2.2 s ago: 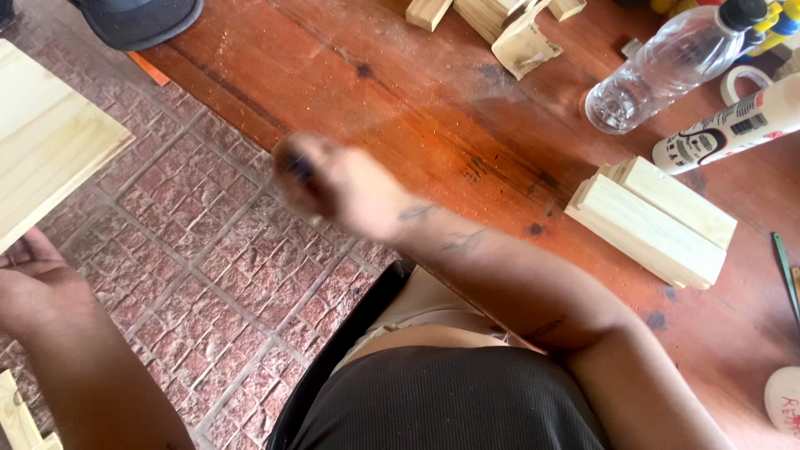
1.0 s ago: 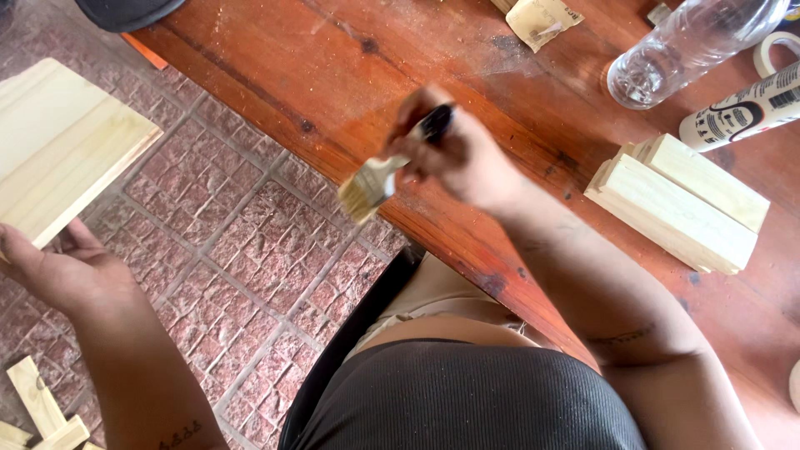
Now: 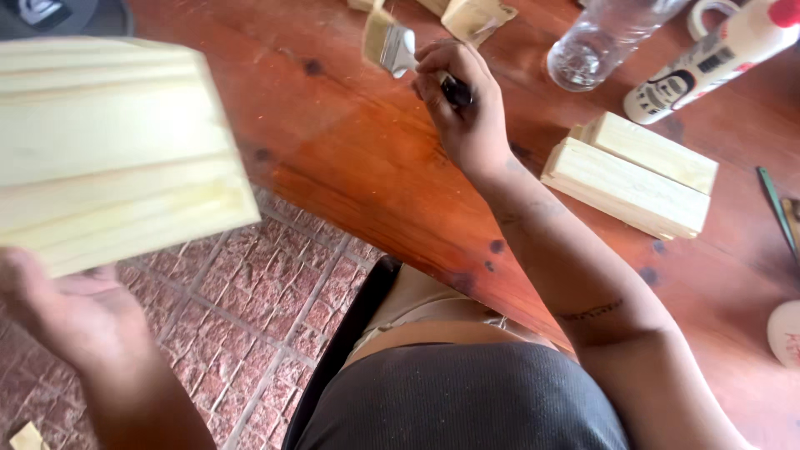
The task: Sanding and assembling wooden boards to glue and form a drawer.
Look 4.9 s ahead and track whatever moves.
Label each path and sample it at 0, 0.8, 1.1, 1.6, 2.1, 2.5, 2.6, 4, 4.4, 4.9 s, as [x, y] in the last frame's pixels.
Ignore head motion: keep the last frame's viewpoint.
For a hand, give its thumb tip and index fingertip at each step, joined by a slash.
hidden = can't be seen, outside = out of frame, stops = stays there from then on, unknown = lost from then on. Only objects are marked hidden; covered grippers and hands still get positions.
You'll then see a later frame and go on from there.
square wooden panel: [115, 156] [457, 207] [457, 202] [475, 198] [550, 264] [587, 265] [587, 265] [565, 254] [566, 265] [568, 264]
white-handled paintbrush: [410, 58] [437, 104] [418, 72] stops
left hand: [29, 249]/[14, 217] [401, 213]/[397, 188] [398, 215]/[384, 181] [436, 193]/[429, 163] [476, 245]/[479, 221] [532, 233]/[542, 218] [526, 228]/[545, 215] [505, 205]/[499, 219] [512, 221]/[494, 217] [506, 235]/[497, 202]
right hand: [422, 75]/[422, 79] [478, 138]/[473, 135] [427, 167]/[425, 119] [508, 241]/[522, 208] [603, 291]/[616, 265] [680, 296]/[692, 277] [678, 297]/[689, 275] [631, 291]/[607, 296] [622, 296]/[626, 324] [659, 278]/[674, 267]

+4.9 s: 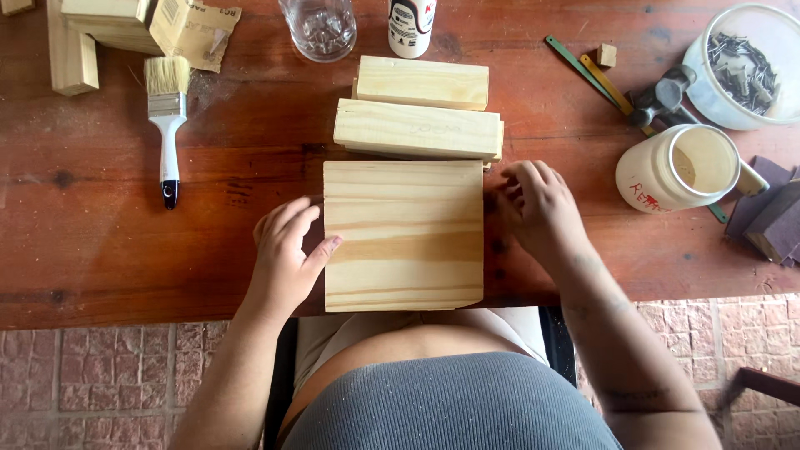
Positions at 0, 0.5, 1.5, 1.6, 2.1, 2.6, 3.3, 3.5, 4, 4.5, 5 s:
square wooden panel: [404, 235] [404, 235] [404, 235] [404, 235] [404, 235] [313, 222] [257, 188] [245, 179] stops
stack of long wooden slats: [418, 136] [417, 130] [399, 109] [399, 107] [406, 107] stops
stack of short wooden slats: [420, 87] [421, 78] [422, 58] [421, 56] [420, 63] stops
long wooden slat: [418, 126] [416, 120] [398, 99] [398, 97] [407, 99] [407, 99] [404, 98] [430, 104] [459, 201] [465, 212] [478, 247]
short wooden slat: [422, 81] [423, 71] [424, 52] [423, 51] [425, 53] [425, 53] [425, 53] [425, 53] [425, 53] [425, 52] [456, 164]
left hand: [338, 239]/[317, 212] [343, 236]/[322, 211] [337, 137]/[314, 112] [339, 136]/[319, 114] [344, 144]/[322, 129] [282, 166]/[242, 133] [293, 271]/[280, 193] [281, 264]/[265, 186] [411, 232]/[414, 188] [403, 231]/[408, 208] [412, 248]/[423, 222]
right hand: [498, 199]/[506, 182] [472, 146]/[505, 140] [448, 134]/[484, 126] [449, 134]/[485, 125] [463, 149]/[501, 152] [377, 204]/[395, 178] [412, 114]/[415, 91] [447, 114]/[452, 104] [477, 202]/[476, 189] [455, 85]/[456, 28] [483, 142]/[489, 110]

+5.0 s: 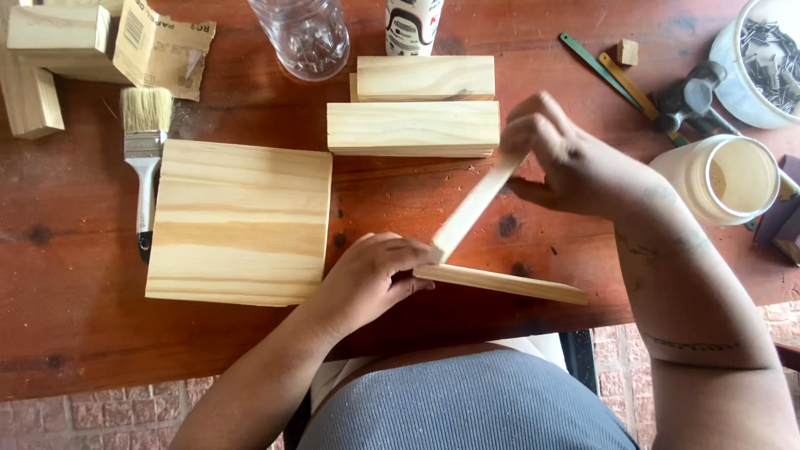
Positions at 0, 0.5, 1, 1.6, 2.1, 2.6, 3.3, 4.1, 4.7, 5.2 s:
long wooden slat: [500, 283] [501, 287] [501, 297] [494, 296] [523, 260] [524, 265] [515, 268] [511, 283] stops
short wooden slat: [476, 205] [458, 219] [429, 225] [431, 220] [423, 233] [410, 248] [403, 233] stops
left hand: [429, 288]/[440, 262] [413, 291]/[407, 275] [417, 299]/[402, 267] [418, 306]/[452, 279] [438, 270]/[442, 264] [426, 286]/[444, 274] [421, 304]/[446, 266] [438, 329]/[444, 272] [433, 332]/[434, 274] [447, 321]/[429, 277]
right hand: [502, 173]/[509, 143] [477, 184]/[481, 172] [440, 174]/[424, 184] [476, 327]/[462, 254] [496, 286]/[486, 283] [471, 299]/[487, 284] [464, 291]/[468, 279] [468, 309]/[481, 284] [467, 323]/[470, 295] [443, 317]/[425, 308]

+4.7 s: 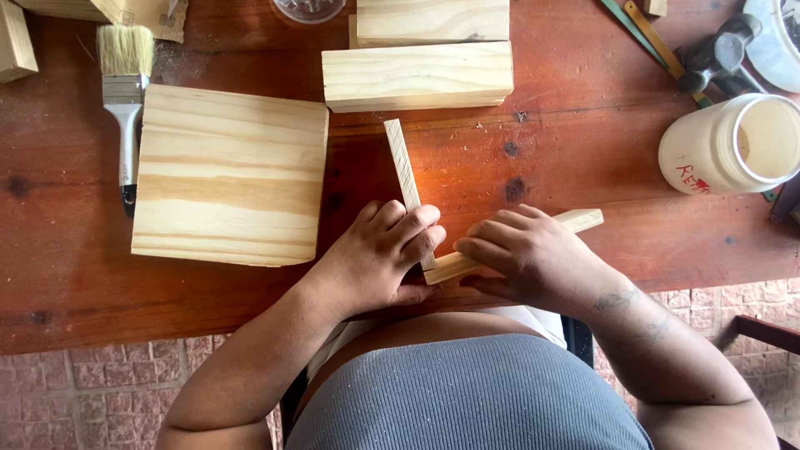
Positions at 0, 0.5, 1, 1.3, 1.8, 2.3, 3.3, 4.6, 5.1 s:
long wooden slat: [514, 246] [515, 251] [570, 224] [583, 220] [639, 177] [636, 189] [605, 211] [425, 105] [448, 85]
short wooden slat: [410, 193] [408, 190] [459, 234] [457, 227] [480, 203] [472, 231] hidden [344, 209] [363, 190]
short wooden slat: [432, 20] [432, 20] [432, 20] [432, 20] [432, 20] [432, 20] [432, 20] [440, 15] [576, 99]
left hand: [430, 296]/[434, 236] [445, 284]/[428, 238] [498, 285]/[478, 216] [505, 284]/[477, 189] [517, 242]/[502, 167] [512, 263]/[495, 164] [488, 266]/[472, 176] [305, 202]/[282, 114] [317, 183]/[293, 83]
right hand: [466, 287]/[470, 257] [441, 279]/[423, 269] [494, 269]/[485, 214] [509, 248]/[487, 186] [544, 225]/[514, 188] [535, 239]/[497, 217] [573, 271]/[586, 200] [475, 45]/[466, 2] [568, 134]/[563, 98]

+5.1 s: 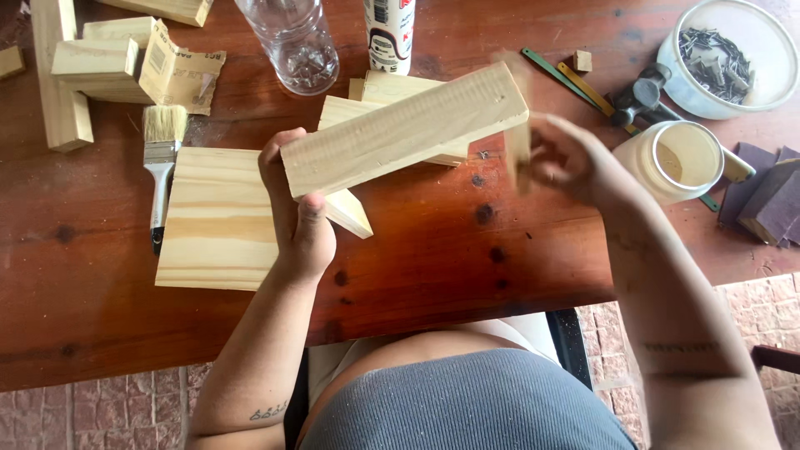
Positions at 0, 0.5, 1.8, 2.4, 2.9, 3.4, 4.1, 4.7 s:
long wooden slat: [405, 130] [448, 174] [459, 173] [464, 173] [465, 179] [466, 178] [459, 181] [450, 183]
short wooden slat: [346, 211] [374, 229] [382, 228] [357, 202] [356, 213] [355, 211] [367, 223] [378, 234]
short wooden slat: [518, 138] [492, 209] [520, 207] stops
left hand: [309, 204]/[292, 137] [359, 236]/[340, 156] [384, 240]/[354, 157] [384, 229]/[356, 171] [392, 237]/[368, 174] [388, 233]/[363, 166] [374, 236]/[344, 168] [365, 237]/[333, 168]
right hand: [518, 166]/[511, 138] [482, 228]/[476, 192] [521, 202]/[549, 107] [510, 190]/[505, 147] [511, 191]/[506, 157] [510, 191]/[507, 158] [534, 198]/[542, 126] [532, 202]/[567, 105]

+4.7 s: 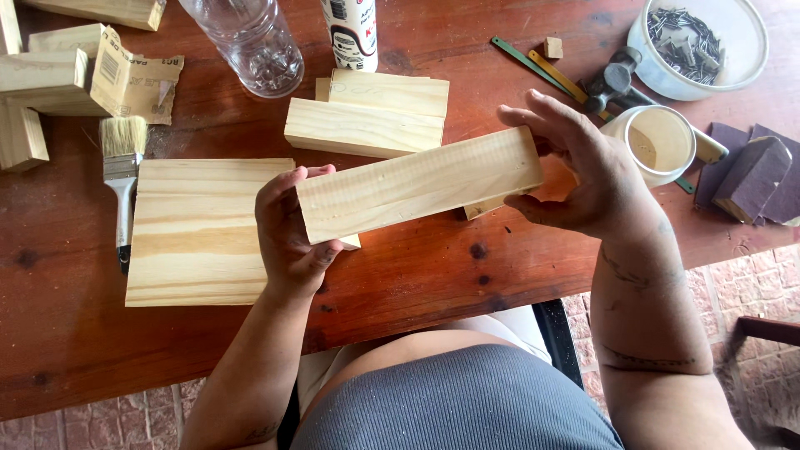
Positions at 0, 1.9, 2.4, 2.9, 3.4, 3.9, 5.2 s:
long wooden slat: [420, 184] hidden hidden [359, 228] [460, 201] [429, 193] [467, 173]
short wooden slat: [349, 241] hidden hidden hidden [363, 257] [320, 232] [353, 225]
right hand: [506, 198]/[534, 97] [651, 75]/[651, 82] [662, 64]/[661, 66] [708, 9]/[718, 1] [472, 126]/[461, 131] [335, 187]/[331, 189] [321, 164]/[312, 164]

